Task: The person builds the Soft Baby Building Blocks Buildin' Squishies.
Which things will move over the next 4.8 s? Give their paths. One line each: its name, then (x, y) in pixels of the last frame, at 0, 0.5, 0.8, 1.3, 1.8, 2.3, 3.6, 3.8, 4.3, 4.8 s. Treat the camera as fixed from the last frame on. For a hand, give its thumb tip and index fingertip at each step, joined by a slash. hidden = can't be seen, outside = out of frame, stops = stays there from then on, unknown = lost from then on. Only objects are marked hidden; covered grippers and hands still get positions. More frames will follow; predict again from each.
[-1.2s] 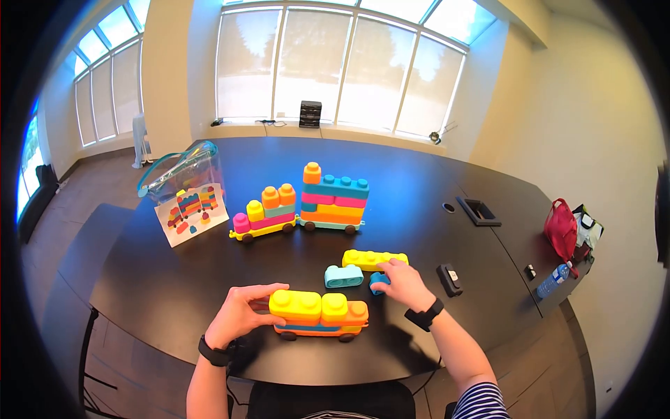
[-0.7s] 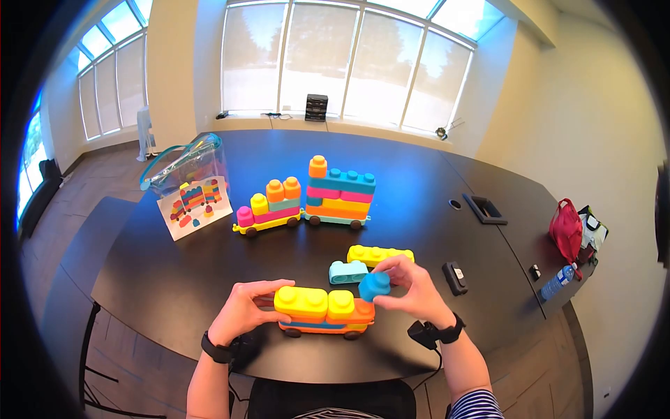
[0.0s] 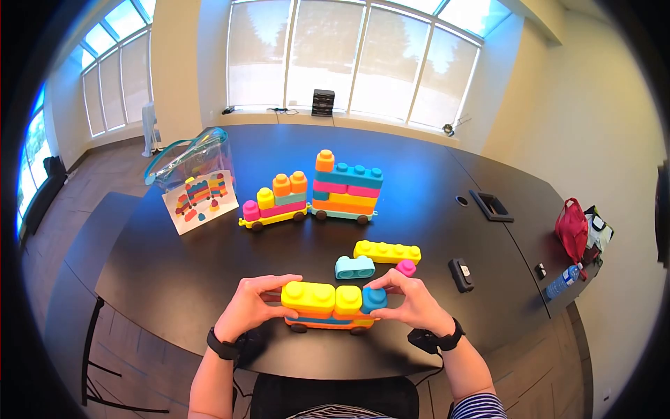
toy train wagon with orange base and stacked blocks: (329, 311) (330, 312) (331, 311) (330, 310) (323, 314) (324, 314) (310, 311) stops
small dark blue block: (374, 300) (354, 310) stops
long yellow four-stud block: (387, 251) (387, 251) (381, 253) (334, 262) (323, 290) (322, 290) (312, 301) stops
light blue two-stud block: (355, 268) (355, 268) (355, 268) (355, 268) (355, 268) (355, 268) (364, 231) (364, 221) (319, 276) (319, 279)
left hand: (296, 314)/(300, 276) (294, 314)/(298, 276) (294, 314)/(298, 276) (296, 313)/(297, 275) (296, 312)/(291, 271) (296, 314)/(294, 274) (277, 300)/(277, 268) (281, 301)/(281, 269) stops
right hand: (370, 315)/(370, 286) (397, 247)/(393, 235) (391, 264)/(385, 245) (354, 282)/(342, 235) (335, 304)/(322, 263) (342, 297)/(322, 263) (362, 250)/(367, 225) (363, 240)/(362, 221) (326, 293)/(318, 263) (333, 301)/(317, 264)

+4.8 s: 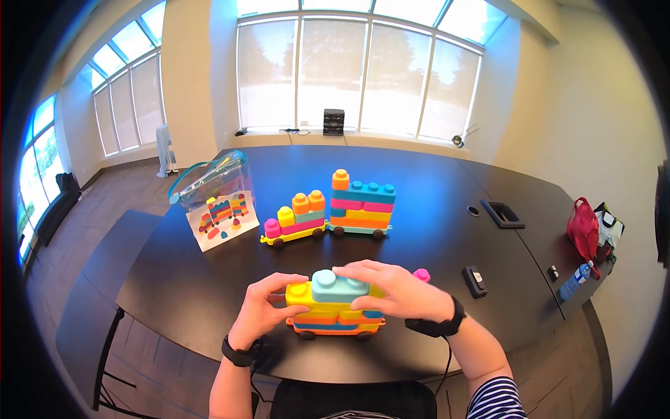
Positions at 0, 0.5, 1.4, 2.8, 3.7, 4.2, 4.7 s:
toy train wagon with orange base and stacked blocks: (334, 317) (339, 316) (340, 317) (427, 242) (414, 231) stops
small dark blue block: (372, 314) (372, 314) (372, 314) (452, 247) (436, 236) stops
long yellow four-stud block: (335, 304) (335, 304) (335, 304) (437, 226) (420, 214) stops
light blue two-stud block: (339, 286) (343, 286) (343, 286) (438, 216) (423, 204) stops
small pink block: (421, 275) (416, 280) (386, 288) (462, 225) (446, 215) stops
left hand: (306, 308)/(305, 278) (309, 309)/(307, 279) (310, 308)/(309, 279) (383, 211)/(386, 176) (365, 208)/(364, 185) (367, 211)/(368, 187) (262, 216)/(260, 200)
right hand: (353, 305)/(337, 272) (415, 288)/(413, 271) (386, 302)/(381, 272) (446, 250)/(451, 233) (429, 236)/(437, 222) (427, 238)/(436, 221) (465, 288)/(473, 266)

